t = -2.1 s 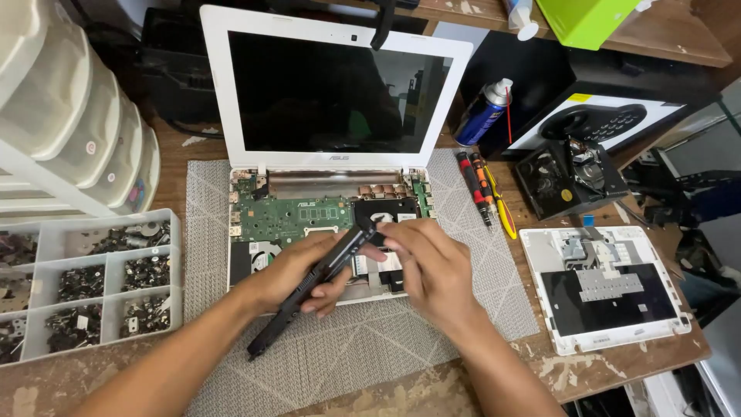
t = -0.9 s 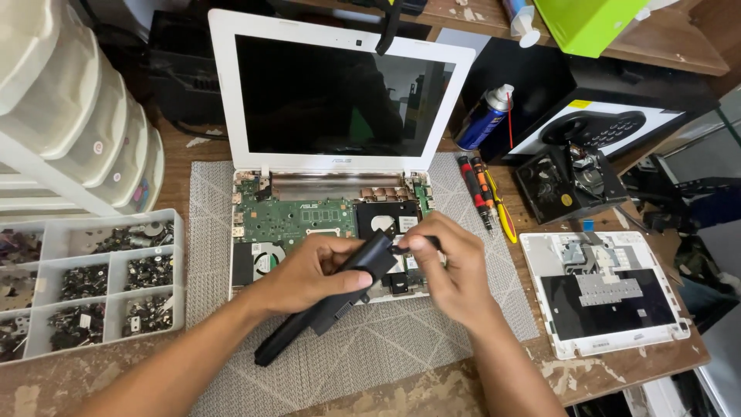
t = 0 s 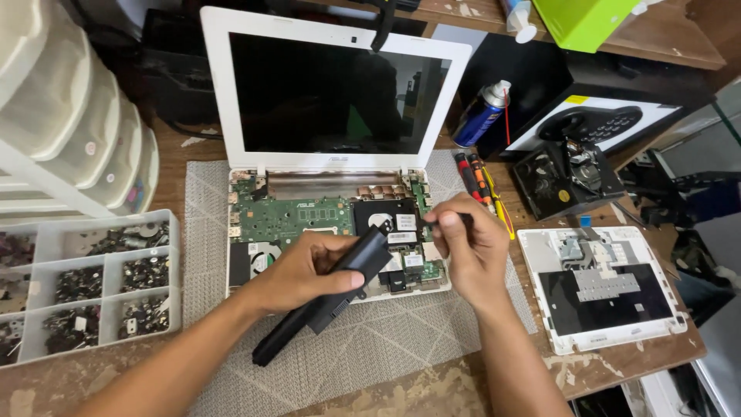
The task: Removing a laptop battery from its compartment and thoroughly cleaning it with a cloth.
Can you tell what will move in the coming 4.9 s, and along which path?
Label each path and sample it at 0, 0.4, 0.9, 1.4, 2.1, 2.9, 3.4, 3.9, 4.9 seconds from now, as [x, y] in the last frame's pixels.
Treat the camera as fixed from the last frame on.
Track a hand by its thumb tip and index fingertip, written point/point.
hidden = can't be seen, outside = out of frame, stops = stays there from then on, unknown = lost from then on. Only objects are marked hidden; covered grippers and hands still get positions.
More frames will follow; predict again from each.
black laptop battery: [325, 295] [326, 303] [326, 294] [325, 292] [307, 287] [310, 295] stops
small black brush tool: [447, 221] [411, 237] [416, 233] [419, 232] [419, 227] [408, 236] [397, 247] [410, 235] [415, 232]
left hand: [365, 282]/[380, 248] [368, 291]/[381, 255] [366, 281]/[381, 245] [364, 278]/[379, 242] [333, 231]/[388, 251] [334, 264]/[384, 279] [333, 264]/[365, 291] [334, 265]/[367, 295] [334, 265]/[366, 287]
right hand: [446, 213]/[428, 223] [399, 228]/[388, 243] [408, 227]/[398, 243] [416, 220]/[403, 234] [415, 216]/[401, 226] [407, 231]/[391, 227] [386, 238]/[376, 237] [414, 227]/[394, 232] [420, 223]/[400, 231]

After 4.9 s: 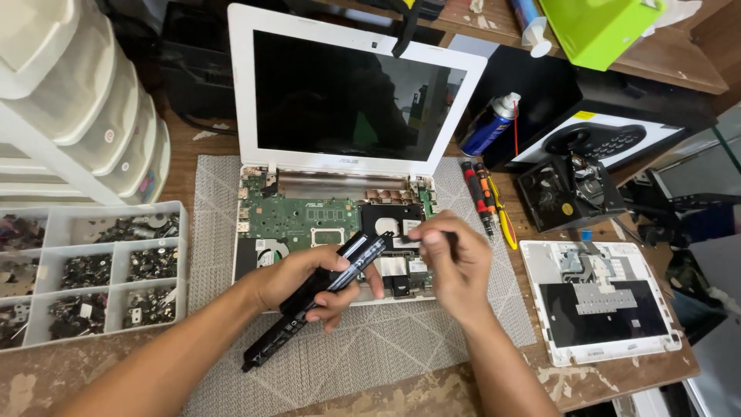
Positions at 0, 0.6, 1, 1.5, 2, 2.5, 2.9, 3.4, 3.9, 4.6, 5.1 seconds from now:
black laptop battery: [315, 297] [316, 298] [316, 298] [314, 297] [315, 297] [317, 296] [318, 296] [318, 295] [324, 299] [344, 305] [341, 302]
small black brush tool: [426, 237] [409, 243] [411, 241] [402, 249] [436, 231] [421, 236] [421, 234] [430, 229] [428, 229] [433, 225] [429, 234]
left hand: [346, 266]/[376, 290] [346, 267]/[374, 292] [349, 266]/[366, 296] [349, 268]/[373, 294] [347, 268]/[372, 294] [348, 265]/[372, 291] [346, 264]/[367, 291] [351, 254]/[379, 284] [377, 263]/[371, 269] [380, 294]/[381, 283] [379, 290]/[378, 284]
right hand: [431, 229]/[411, 236] [407, 233]/[392, 238] [409, 230]/[394, 235] [399, 237]/[383, 246] [441, 222]/[418, 229] [417, 226]/[401, 232] [425, 226]/[406, 230] [431, 221]/[411, 226] [426, 221]/[411, 227] [433, 219]/[416, 227] [422, 224]/[410, 231]

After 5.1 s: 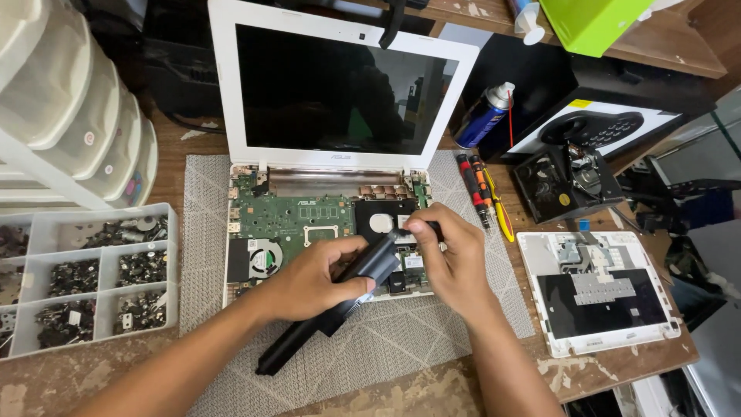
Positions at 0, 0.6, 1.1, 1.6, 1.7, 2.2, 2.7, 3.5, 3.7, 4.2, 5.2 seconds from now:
black laptop battery: [333, 301] [328, 302] [326, 289] [332, 297] [333, 300] [333, 301] [331, 299] [335, 275] [339, 248] [325, 218] [281, 245]
small black brush tool: [421, 229] [413, 233] [429, 222] [439, 221] [439, 223] [437, 228] [423, 235] [429, 230] [421, 225] [406, 227] [401, 231]
left hand: [372, 287]/[371, 281] [370, 285]/[370, 279] [352, 268]/[377, 262] [362, 283]/[389, 267] [364, 282]/[392, 265] [372, 290]/[387, 279] [363, 285]/[379, 273] [350, 243]/[372, 234] [337, 214]/[338, 203] [323, 211]/[296, 194] [356, 252]/[356, 235]
right hand: [413, 219]/[402, 227] [396, 232]/[391, 247] [425, 211]/[412, 224] [445, 211]/[421, 216] [447, 212]/[421, 216] [442, 215]/[418, 227] [420, 224]/[401, 235] [424, 220]/[410, 239] [412, 223]/[403, 231] [405, 224]/[384, 231] [393, 232]/[379, 222]

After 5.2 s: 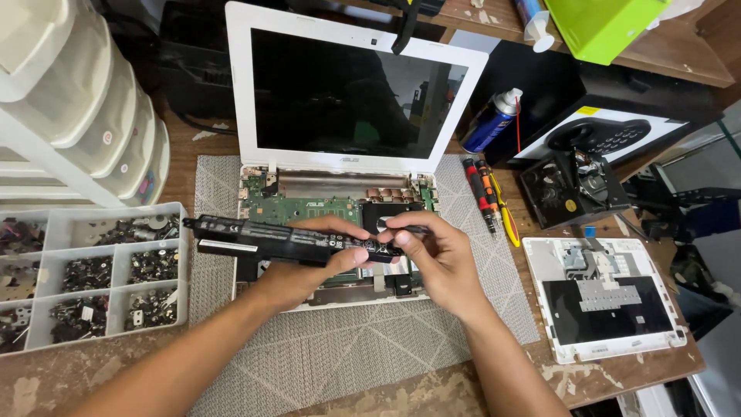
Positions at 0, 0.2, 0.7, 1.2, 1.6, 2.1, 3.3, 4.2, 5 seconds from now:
black laptop battery: [289, 244] [286, 257] [286, 265] [287, 273] [292, 271] [292, 269] [288, 266] [266, 225] [265, 224]
small black brush tool: [408, 233] [409, 232] [443, 222] [416, 230] [417, 231] [417, 231] [420, 228] [427, 232] [403, 242]
left hand: [364, 253]/[363, 236] [367, 257]/[375, 237] [361, 254]/[365, 231] [367, 259]/[370, 241] [371, 257]/[374, 243] [371, 254]/[373, 240] [372, 263]/[376, 247] [344, 234]/[346, 253] [342, 223]/[343, 250]
right hand: [400, 233]/[387, 223] [400, 233]/[388, 222] [443, 214]/[426, 218] [413, 223]/[400, 230] [416, 226]/[401, 231] [413, 226]/[398, 233] [416, 225]/[400, 231] [423, 230]/[406, 223] [400, 239]/[385, 235]

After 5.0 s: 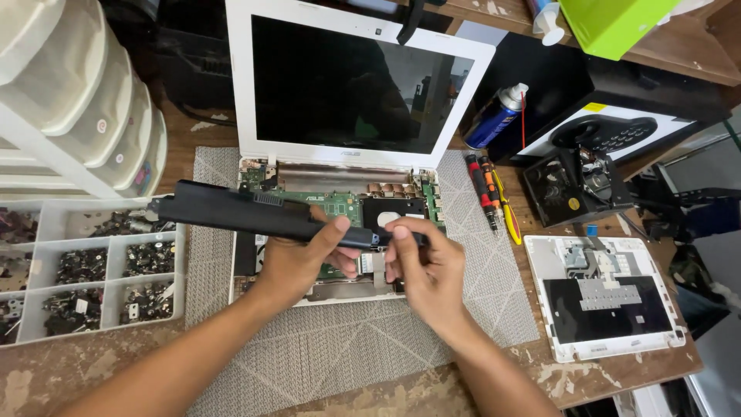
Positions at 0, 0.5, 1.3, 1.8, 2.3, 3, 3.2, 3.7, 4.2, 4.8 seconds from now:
black laptop battery: [265, 218] [258, 217] [268, 209] [285, 215] [336, 217] [339, 232] [329, 230] [330, 232] [332, 227] [342, 246]
small black brush tool: [405, 239] [387, 246] [404, 236] [479, 215] [473, 219] stops
grey and yellow cloth: [411, 16] [411, 16] [411, 16] [411, 16] [411, 16] [411, 16] [411, 16] outside outside [407, 271]
left hand: [344, 218]/[345, 245] [335, 208]/[340, 235] [346, 219]/[342, 245] [363, 240]/[359, 247] [366, 244]/[376, 238] [346, 219]/[372, 233] [333, 207]/[363, 227] [338, 211]/[362, 233] [334, 202]/[362, 224] [352, 208]/[359, 232]
right hand: [402, 235]/[387, 231] [375, 248]/[363, 250] [395, 234]/[378, 236] [473, 206]/[465, 216] [493, 200]/[510, 195] [432, 161]/[435, 151] outside outside outside [392, 220]/[377, 197]

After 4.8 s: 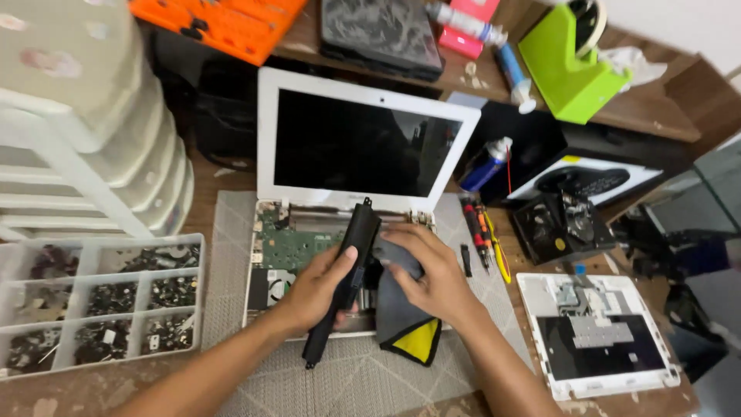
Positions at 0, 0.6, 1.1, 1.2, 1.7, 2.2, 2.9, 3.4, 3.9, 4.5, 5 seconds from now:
black laptop battery: [345, 280] [344, 286] [347, 289] [346, 291] [346, 290] [353, 303] [348, 292] [343, 288] stops
grey and yellow cloth: [405, 303] [402, 298] [407, 304] [408, 303] [413, 297] [434, 301] [428, 289] [410, 305] [408, 309] [411, 308] [425, 305]
left hand: [354, 245]/[361, 267] [363, 256]/[372, 269] [363, 262]/[374, 272] [365, 262]/[375, 273] [366, 265]/[376, 273] [377, 288]/[381, 292] [368, 273]/[377, 273] [363, 259]/[370, 265] [363, 259]/[372, 263] [361, 259]/[373, 260] [358, 257]/[371, 267]
right hand: [391, 256]/[377, 236] [394, 250]/[389, 245] [397, 252]/[390, 251] [401, 250]/[395, 246] [411, 241]/[403, 232] [415, 256]/[429, 251] [429, 228]/[433, 221] [387, 258]/[383, 251] [380, 273]/[372, 269] [394, 266]/[374, 269] [404, 265]/[395, 259]

